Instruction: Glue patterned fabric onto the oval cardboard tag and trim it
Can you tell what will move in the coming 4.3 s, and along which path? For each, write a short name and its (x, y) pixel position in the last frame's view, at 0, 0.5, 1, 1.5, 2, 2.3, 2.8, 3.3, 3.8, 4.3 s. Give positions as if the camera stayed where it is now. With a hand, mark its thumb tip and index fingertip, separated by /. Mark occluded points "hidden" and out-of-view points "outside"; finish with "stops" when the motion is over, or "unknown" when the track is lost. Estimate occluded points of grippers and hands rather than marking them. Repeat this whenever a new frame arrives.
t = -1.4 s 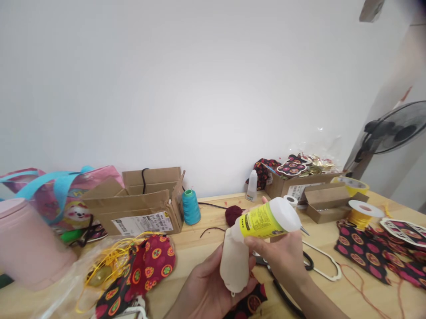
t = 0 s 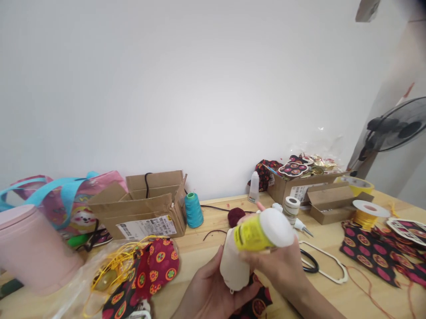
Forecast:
oval cream cardboard tag: (234, 261) (217, 249) (219, 252) (217, 251) (215, 249) stops
glue bottle with yellow label: (262, 232) (275, 210) (272, 218) (268, 225) (266, 227) (265, 227) (257, 237) (263, 228) (258, 236) (255, 244)
left hand: (224, 248)/(243, 244) (205, 242)/(224, 230) (209, 242)/(221, 231) (207, 241)/(217, 232) (207, 237)/(218, 233) (207, 239)/(218, 234) (206, 237)/(219, 232) (205, 238)/(218, 235) (206, 238)/(219, 235) (205, 237)/(223, 232)
right hand: (241, 251)/(251, 212) (257, 216)/(260, 206) (251, 228)/(253, 218) (247, 238)/(245, 221) (245, 245)/(250, 225) (242, 248)/(248, 226) (239, 258)/(242, 233) (243, 249)/(245, 227) (242, 260)/(242, 226) (239, 273)/(240, 237)

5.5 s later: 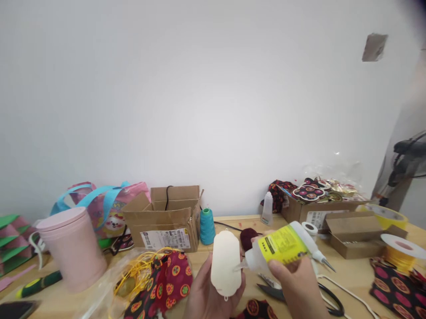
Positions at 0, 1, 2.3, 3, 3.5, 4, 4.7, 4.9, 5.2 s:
oval cream cardboard tag: (226, 263) (235, 269) (217, 257) (217, 258) stops
glue bottle with yellow label: (280, 246) (275, 276) (282, 254) (282, 268) (280, 275) (278, 277) (275, 284) (275, 281) (276, 277)
left hand: (212, 256)/(224, 245) (228, 259)/(249, 255) (206, 255)/(214, 240) (207, 256)/(214, 240) (205, 252)/(214, 239) (206, 252)/(215, 240) (214, 254)/(227, 248) (213, 254)/(222, 250) (211, 253)/(219, 242)
right hand: (267, 253)/(268, 235) (257, 302)/(259, 259) (265, 266)/(267, 242) (259, 278)/(268, 249) (257, 290)/(266, 254) (252, 294)/(259, 260) (251, 299)/(253, 266) (250, 295)/(256, 261) (250, 297)/(258, 260)

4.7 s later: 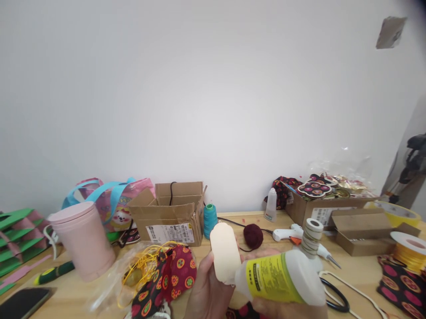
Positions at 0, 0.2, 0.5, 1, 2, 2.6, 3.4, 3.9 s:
oval cream cardboard tag: (225, 253) (225, 253) (223, 252) (224, 253) (230, 254) (237, 263) (225, 257) (219, 251)
glue bottle with yellow label: (278, 277) (279, 275) (279, 271) (280, 270) (279, 283) (287, 272) (298, 248) (280, 279)
left hand: (217, 248)/(230, 242) (216, 247)/(225, 244) (214, 246)/(222, 236) (214, 247)/(226, 240) (224, 252)/(233, 239) (226, 259)/(238, 250) (206, 250)/(224, 238) (207, 249)/(216, 231)
right hand: (254, 291)/(256, 260) (253, 288)/(259, 255) (253, 289)/(261, 254) (255, 288)/(263, 251) (274, 280)/(254, 257) (260, 285)/(264, 249) (275, 256)/(282, 240) (255, 288)/(264, 254)

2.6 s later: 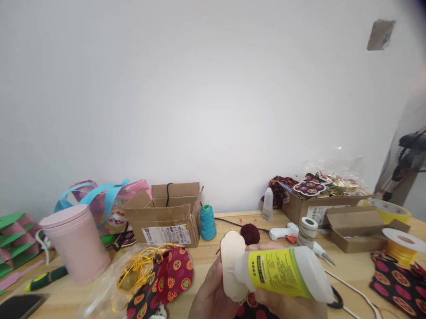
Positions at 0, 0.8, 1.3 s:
oval cream cardboard tag: (233, 264) (221, 258) (215, 253)
glue bottle with yellow label: (280, 272) (292, 248) (274, 280)
left hand: (222, 260)/(234, 251) (202, 252)/(220, 239) (203, 250)/(212, 232)
right hand: (254, 286)/(259, 250) (270, 256)/(276, 240) (249, 289)/(258, 254)

